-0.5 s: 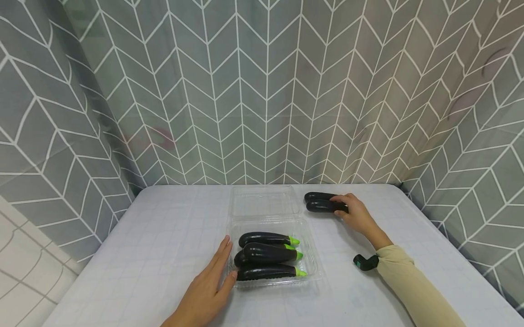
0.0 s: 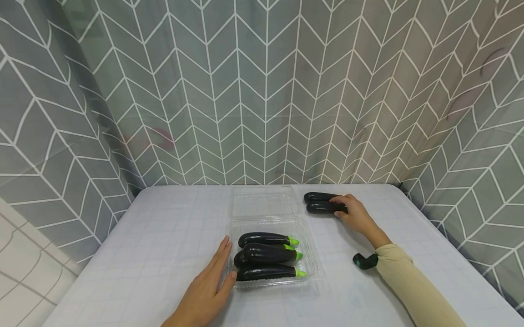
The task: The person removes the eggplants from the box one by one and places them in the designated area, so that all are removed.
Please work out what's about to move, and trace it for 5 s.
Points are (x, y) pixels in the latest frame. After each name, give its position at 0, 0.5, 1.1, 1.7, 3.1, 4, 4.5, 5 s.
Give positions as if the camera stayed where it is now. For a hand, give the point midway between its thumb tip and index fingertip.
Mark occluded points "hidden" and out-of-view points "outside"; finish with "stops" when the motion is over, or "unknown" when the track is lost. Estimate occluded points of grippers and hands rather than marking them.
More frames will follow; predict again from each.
right hand: (334, 209) (334, 207) (334, 207) (330, 204) (314, 206) (299, 216) (288, 227) (277, 241)

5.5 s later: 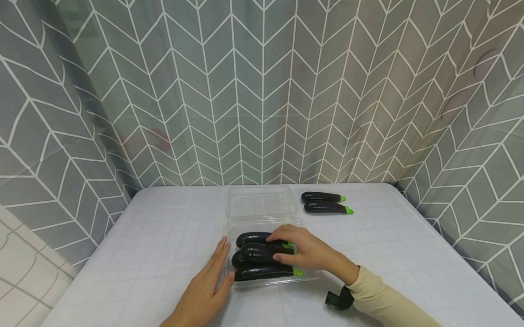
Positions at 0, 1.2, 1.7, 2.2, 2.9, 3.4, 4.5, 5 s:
dark purple eggplant: (269, 253) (268, 254) (268, 254) (268, 254) (268, 255) hidden (275, 236) (284, 226)

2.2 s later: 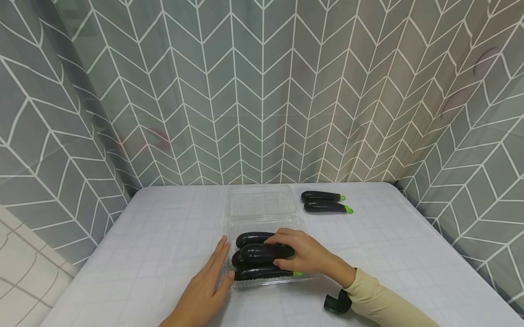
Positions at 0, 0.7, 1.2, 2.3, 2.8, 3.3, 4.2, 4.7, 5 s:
dark purple eggplant: (268, 253) (268, 254) hidden (275, 235) (283, 226) (293, 218) (310, 211) (315, 207) (319, 204)

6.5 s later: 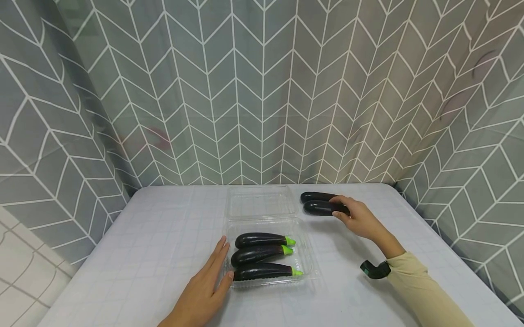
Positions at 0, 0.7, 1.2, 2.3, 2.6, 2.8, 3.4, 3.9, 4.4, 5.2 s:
right hand: (331, 209) (333, 212) (334, 213) (332, 216) (332, 216) (330, 216) (317, 215) (305, 217) (290, 225) (272, 236)

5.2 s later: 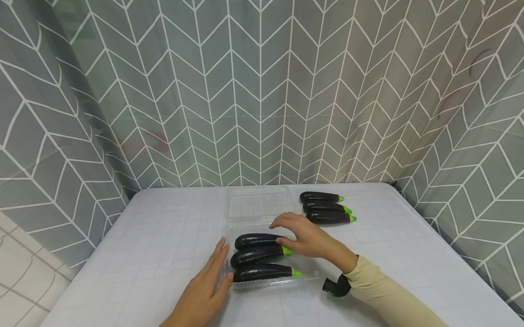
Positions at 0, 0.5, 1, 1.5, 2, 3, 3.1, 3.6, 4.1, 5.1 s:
dark purple eggplant: (263, 240) (263, 240) (262, 239) (263, 240) (264, 242) (263, 236) (263, 235) (266, 232) (270, 229) (283, 225)
right hand: (271, 236) (268, 242) (267, 243) (266, 241) (265, 244) (266, 238) (266, 237) (271, 233) (275, 231) (289, 227)

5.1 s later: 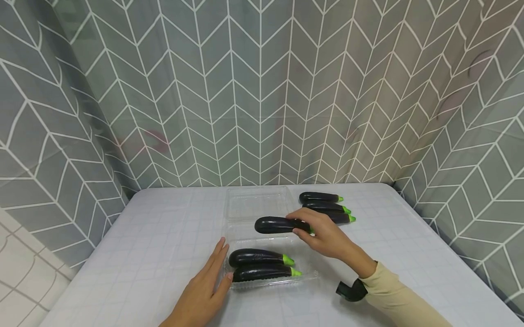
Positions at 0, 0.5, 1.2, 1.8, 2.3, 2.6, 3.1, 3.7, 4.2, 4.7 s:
dark purple eggplant: (282, 225) (291, 224) (305, 221) (317, 220) (325, 219) (329, 221) (332, 225) stops
right hand: (288, 227) (297, 226) (312, 223) (324, 223) (333, 222) (337, 222) (339, 225) stops

